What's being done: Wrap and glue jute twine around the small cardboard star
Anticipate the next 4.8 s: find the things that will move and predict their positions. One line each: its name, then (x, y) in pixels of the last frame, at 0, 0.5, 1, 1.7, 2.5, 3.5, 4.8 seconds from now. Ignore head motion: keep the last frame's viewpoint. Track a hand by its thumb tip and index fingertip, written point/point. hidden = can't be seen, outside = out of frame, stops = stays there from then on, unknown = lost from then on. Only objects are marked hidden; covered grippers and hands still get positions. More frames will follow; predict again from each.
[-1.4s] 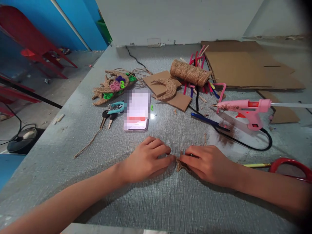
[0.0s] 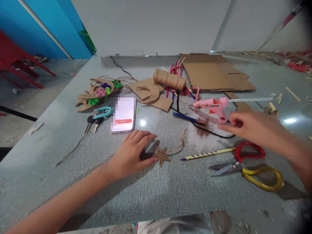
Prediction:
pink hot glue gun: (214, 106) (213, 104) (195, 138) (191, 140) (191, 141) (195, 141) (211, 102)
left hand: (157, 156)/(158, 137) (157, 157)/(156, 147) (153, 153)/(161, 153) (152, 152)/(159, 156) (152, 153)/(159, 157) (153, 153)/(159, 156) (152, 152)/(162, 154)
right hand: (220, 127)/(237, 127) (206, 109)/(207, 106) (193, 146)/(194, 144) (187, 146)/(195, 147) (187, 148)/(199, 146) (195, 146)/(200, 147) (201, 109)/(200, 108)

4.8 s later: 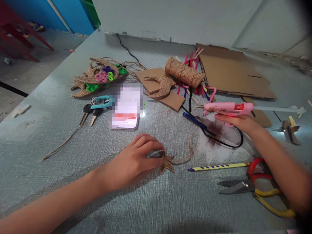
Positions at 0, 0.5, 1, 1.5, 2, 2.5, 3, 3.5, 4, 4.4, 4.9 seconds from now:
small cardboard star with jute twine attached: (167, 163) (169, 160) (168, 161) (170, 164) (169, 167) stops
pink hot glue gun: (232, 109) (226, 110) stops
left hand: (157, 160)/(167, 163) (155, 161)/(167, 162) (158, 161)/(169, 150) (161, 165)/(168, 157) (162, 174)/(165, 167) (162, 171)/(164, 167) (161, 171)/(163, 169) (162, 172)/(163, 169) (163, 172)/(168, 166) (164, 172)/(167, 166) (163, 171)/(169, 163)
right hand: (215, 115)/(213, 112) (224, 120)/(221, 113) (219, 187)/(233, 181) (178, 161)/(180, 161) (173, 160)/(171, 159) (169, 155)/(171, 156) stops

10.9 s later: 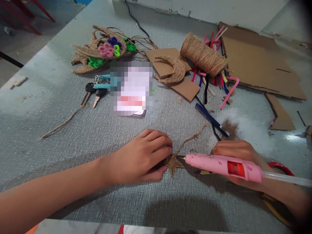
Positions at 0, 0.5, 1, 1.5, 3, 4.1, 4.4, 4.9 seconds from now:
pink hot glue gun: hidden hidden (273, 155) (258, 115) (267, 117) stops
left hand: (165, 164)/(170, 157) (166, 164)/(170, 157) (166, 165)/(170, 157) (172, 175)/(165, 157) (168, 158)/(167, 160) (168, 158)/(168, 155) (170, 159)/(171, 157) (171, 159)/(170, 162)

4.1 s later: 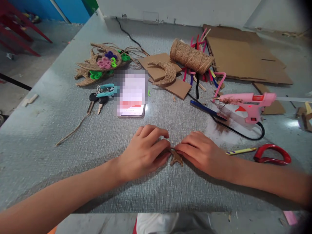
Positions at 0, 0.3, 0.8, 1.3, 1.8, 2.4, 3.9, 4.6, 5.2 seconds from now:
small cardboard star with jute twine attached: (176, 157) (176, 158) (176, 158) (174, 157) (175, 158) (175, 158) (175, 158) (177, 154) (180, 151)
left hand: (169, 150)/(168, 148) (171, 150)/(171, 149) (171, 150)/(171, 154) (170, 150)/(168, 154) (170, 150)/(169, 152) (169, 149)/(169, 152) (169, 151)/(169, 153) (168, 146)/(170, 147) (173, 157)/(175, 147)
right hand: (180, 153)/(176, 150) (182, 153)/(177, 152) (182, 153)/(178, 152) (180, 155)/(176, 153) (183, 154)/(178, 153) (182, 152)/(176, 154) (182, 153)/(175, 154) (183, 154)/(185, 147) (186, 152)/(184, 147)

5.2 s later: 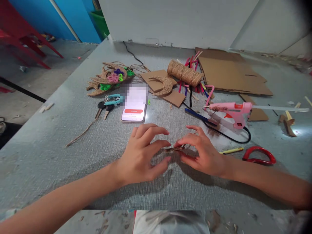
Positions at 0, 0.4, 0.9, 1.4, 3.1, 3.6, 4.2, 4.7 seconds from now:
small cardboard star with jute twine attached: (174, 150) (174, 152) (174, 151) (174, 151) (170, 151) stops
pink hot glue gun: (234, 110) (234, 110) (234, 110) (234, 110) (221, 136) (210, 148) (208, 148) (207, 146)
left hand: (168, 155)/(170, 146) (170, 151)/(171, 151) (168, 151)/(171, 151) (168, 153)/(172, 155) (166, 157)/(162, 149) stops
right hand: (180, 152)/(178, 145) (179, 153)/(176, 151) (177, 154)/(175, 148) (175, 156)/(173, 148) (206, 145)/(210, 143) (196, 157)/(205, 153) (193, 156)/(206, 153) (191, 152)/(205, 152)

